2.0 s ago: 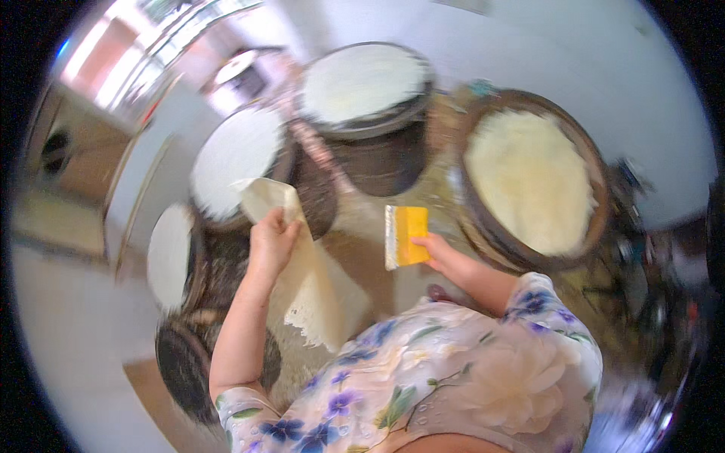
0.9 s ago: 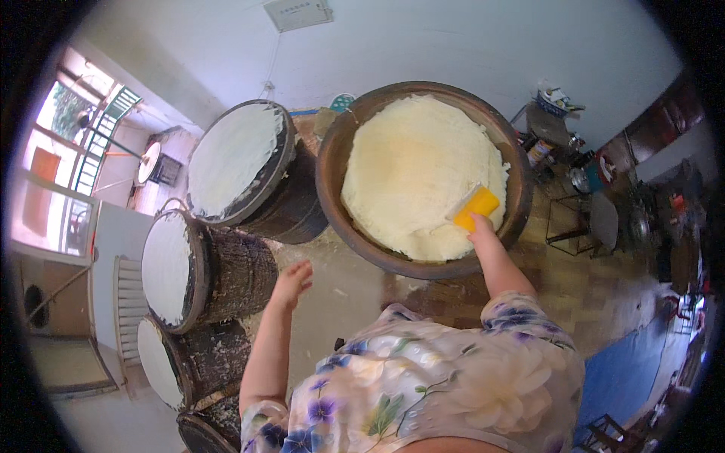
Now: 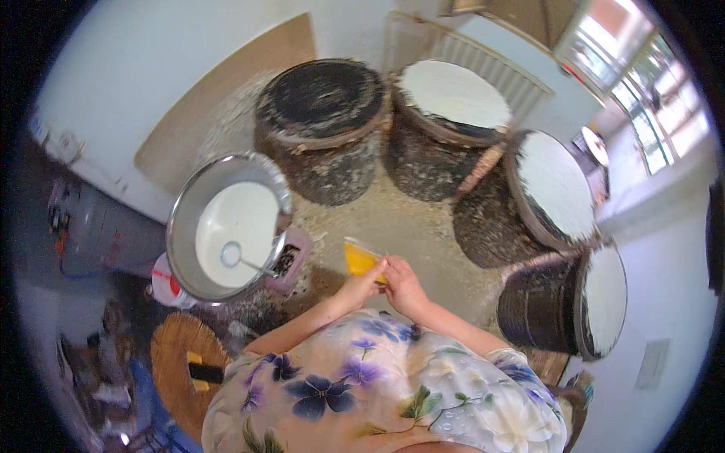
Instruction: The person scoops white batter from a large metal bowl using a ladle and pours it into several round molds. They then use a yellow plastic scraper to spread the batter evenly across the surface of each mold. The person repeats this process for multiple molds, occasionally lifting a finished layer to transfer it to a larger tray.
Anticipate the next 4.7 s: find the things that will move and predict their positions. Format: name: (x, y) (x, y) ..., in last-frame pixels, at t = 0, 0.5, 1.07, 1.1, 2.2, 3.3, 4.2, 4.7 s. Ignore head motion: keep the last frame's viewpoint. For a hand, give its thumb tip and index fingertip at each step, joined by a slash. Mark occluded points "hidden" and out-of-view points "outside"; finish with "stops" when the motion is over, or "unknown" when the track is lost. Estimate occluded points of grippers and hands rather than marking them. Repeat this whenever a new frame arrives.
yellow plastic scraper: (364, 259) (260, 290) (254, 292) (255, 294) (273, 277) (278, 172) (246, 204) (233, 299)
long-handled metal ladle: (240, 258) (240, 258) (229, 255) (229, 254) (247, 231) (291, 113) (249, 132) (224, 256)
batter-coated wooden spreader: (275, 256) (273, 228) (263, 203) (265, 212) (279, 210) (342, 100) (367, 118) (343, 121)
left hand: (381, 263)/(392, 267) (254, 288)/(262, 282) (254, 285)/(253, 290) (257, 287)/(252, 293) (271, 280)/(275, 280) (283, 177)/(276, 180) (238, 206)/(244, 208) (236, 299)/(228, 307)
right hand: (385, 282)/(378, 264) (291, 230)/(291, 223) (288, 207)/(273, 205) (290, 211)/(275, 212) (326, 214)/(304, 192) (358, 133)/(359, 132) (393, 146)/(385, 135) (374, 140)/(363, 137)

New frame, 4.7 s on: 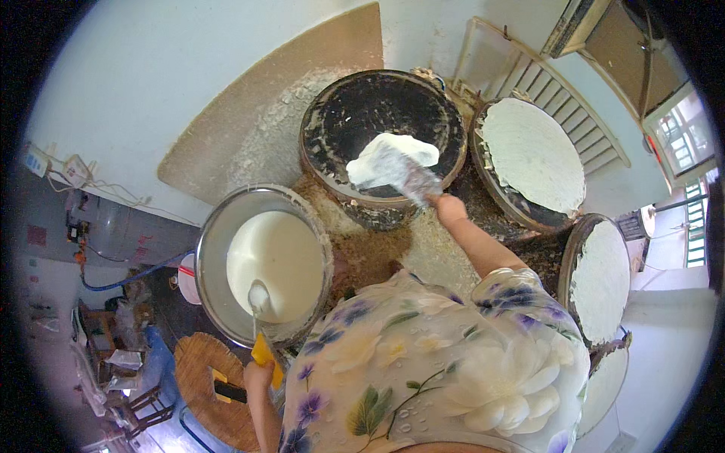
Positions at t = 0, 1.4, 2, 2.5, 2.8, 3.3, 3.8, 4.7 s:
yellow plastic scraper: (267, 359) (234, 311) (232, 315) (232, 321) (232, 318) (231, 321) stops
batter-coated wooden spreader: (408, 176) (402, 145) (350, 170) (441, 128) (341, 159) (446, 120) (346, 124) (349, 105)
left hand: (270, 362)/(261, 363) (239, 314)/(233, 317) (236, 317)/(230, 321) (236, 322)/(234, 325) (236, 316)/(234, 319) (235, 317)/(234, 322) (236, 319)/(233, 322) (236, 325)/(231, 328)
right hand: (439, 205)/(427, 197) (433, 175)/(430, 173) (390, 185)/(381, 179) (430, 155)/(433, 147) (377, 174)/(367, 167) (444, 147)/(447, 139) (377, 139)/(375, 139) (373, 122)/(372, 124)

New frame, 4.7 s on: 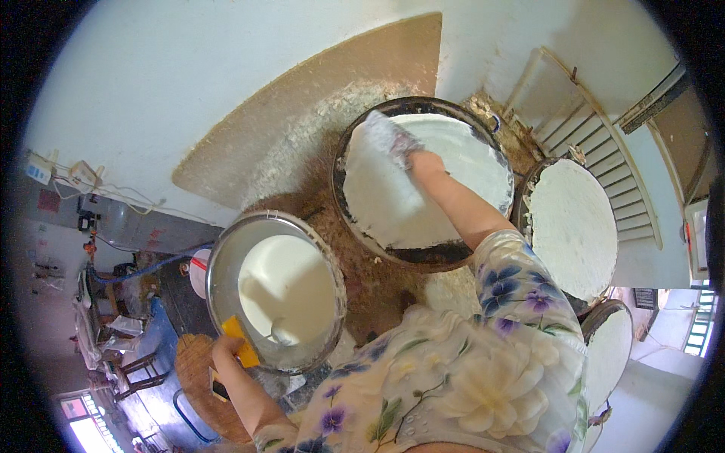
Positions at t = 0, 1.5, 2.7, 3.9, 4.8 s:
yellow plastic scraper: (240, 341) (239, 354) (262, 350) (306, 379) (500, 289)
long-handled metal ladle: (272, 334) (275, 337) (279, 339) (292, 327) (292, 327)
batter-coated wooden spreader: (392, 138) (379, 112) (388, 323) (327, 339) hidden
left hand: (242, 343)/(237, 343) (242, 362)/(237, 363) (259, 364)/(256, 362) (301, 382)/(301, 372) (487, 357)/(485, 341)
right hand: (415, 164)/(414, 164) (401, 131)/(403, 132) (411, 342)/(412, 351) (335, 341)/(337, 344) (507, 310)/(507, 302)

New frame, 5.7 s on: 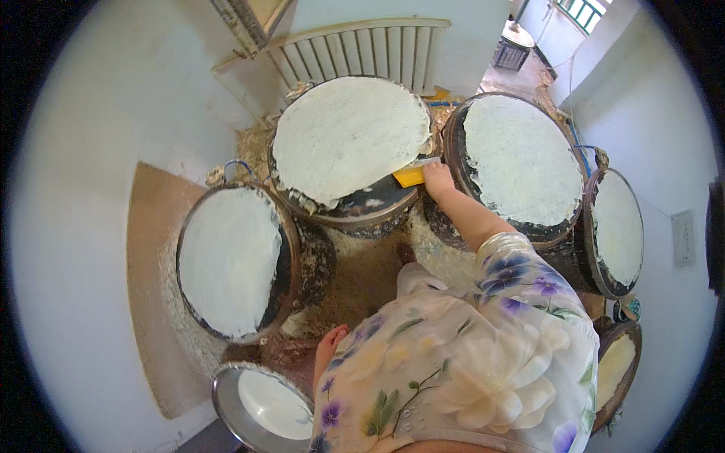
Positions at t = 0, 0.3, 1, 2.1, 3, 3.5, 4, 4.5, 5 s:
yellow plastic scraper: (415, 172) (427, 152) (403, 93) (399, 131) (407, 198) (411, 104) (406, 76) (452, 126) (435, 169)
thin round pancake: (350, 138) (350, 138) (350, 138) (350, 138) (350, 138) (350, 138) (350, 136) (315, 114) (276, 45)
left hand: (343, 330)/(343, 325) (340, 299)/(341, 297) (332, 275)/(335, 279) (332, 275)/(338, 285) (329, 268)/(332, 268) (344, 265)/(341, 265) (382, 188)/(380, 181) (293, 156)/(289, 165) (243, 56)/(237, 56)
right hand: (428, 174)/(428, 170) (438, 149)/(435, 142) (421, 101)/(421, 98) (413, 134)/(410, 126) (426, 195)/(419, 185) (422, 105)/(422, 102) (411, 88)/(411, 83) (451, 142)/(447, 133) (442, 187)/(439, 179)

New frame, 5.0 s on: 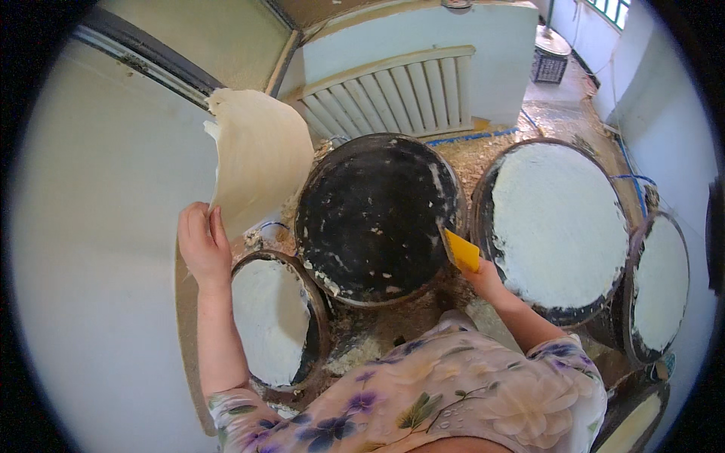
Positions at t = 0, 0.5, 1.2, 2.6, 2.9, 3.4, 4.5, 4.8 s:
yellow plastic scraper: (459, 249) (462, 346) (541, 438) (614, 418) (575, 399) (462, 387) (277, 306) (317, 433)
thin round pancake: (256, 159) (359, 330) (519, 433) outside outside outside hidden hidden
left hand: (214, 208)/(208, 210) (258, 385)/(251, 385) outside (492, 423)/(490, 419) (454, 431)/(452, 426) (390, 436)/(389, 436) (346, 408)/(350, 400) (318, 433)/(324, 425)
right hand: (464, 271)/(462, 261) (472, 356)/(477, 338) (536, 449)/(544, 438) (613, 425)/(614, 418) (576, 407)/(577, 397) (467, 392)/(465, 385) (287, 302)/(285, 301) (328, 439)/(319, 435)

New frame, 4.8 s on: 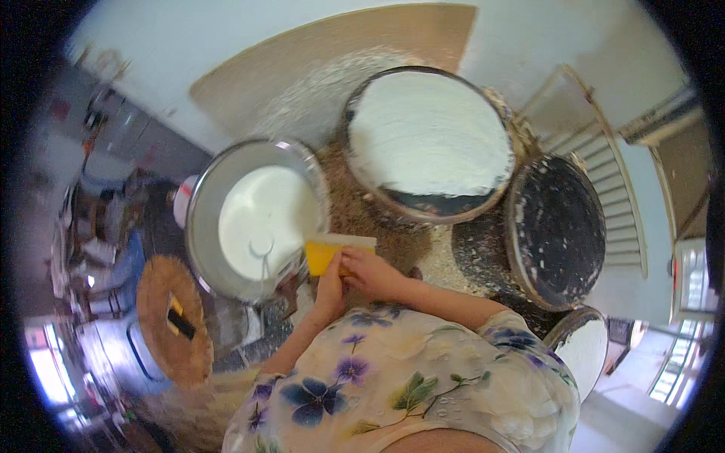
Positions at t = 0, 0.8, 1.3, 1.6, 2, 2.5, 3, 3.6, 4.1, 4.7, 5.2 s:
yellow plastic scraper: (336, 255) (269, 301) (254, 322) (263, 322) (282, 306) (259, 307) (203, 323) (453, 297) (512, 287) (470, 274) (264, 274)
long-handled metal ladle: (263, 256) (262, 256) (253, 265) (267, 266) (293, 251) (265, 243) (245, 220) (533, 234) (578, 235) (555, 175) (278, 202)
batter-coated wooden spreader: (290, 289) (288, 258) (274, 249) (279, 256) (285, 245) (308, 252) (297, 250) (564, 305) (576, 303) (556, 304) (546, 284)
left hand: (337, 258)/(344, 255) (263, 302)/(272, 300) (255, 329)/(252, 329) (264, 326)/(261, 326) (278, 311)/(284, 305) (255, 312)/(257, 309) (194, 330)/(192, 316) (448, 305)/(449, 296) (505, 294)/(502, 282) (462, 275)/(462, 264) (262, 278)/(265, 278)
right hand: (347, 279)/(341, 262) (324, 267)/(314, 245) (306, 259)/(301, 239) (317, 264)/(308, 245) (317, 259)/(315, 234) (355, 283)/(363, 250) (320, 287)/(323, 280) (524, 326)/(525, 325) (537, 314)/(533, 316) (529, 331)/(539, 319) (527, 317)/(533, 302)

